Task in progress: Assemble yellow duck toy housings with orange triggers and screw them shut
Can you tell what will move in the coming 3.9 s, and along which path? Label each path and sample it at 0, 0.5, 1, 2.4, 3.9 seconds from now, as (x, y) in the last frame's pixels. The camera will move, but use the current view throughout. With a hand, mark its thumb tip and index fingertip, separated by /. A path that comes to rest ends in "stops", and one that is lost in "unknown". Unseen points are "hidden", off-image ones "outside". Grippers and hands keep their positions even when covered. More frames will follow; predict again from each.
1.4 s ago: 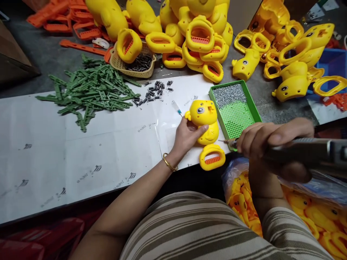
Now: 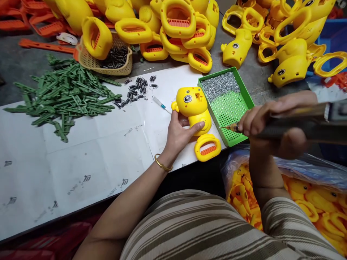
grey electric screwdriver: (296, 126) (299, 148) (296, 140) (292, 129) (301, 98)
right hand: (287, 131)/(278, 110) (270, 154)/(266, 137) (246, 149)/(247, 143) (273, 137)/(268, 117) (253, 107)/(251, 98)

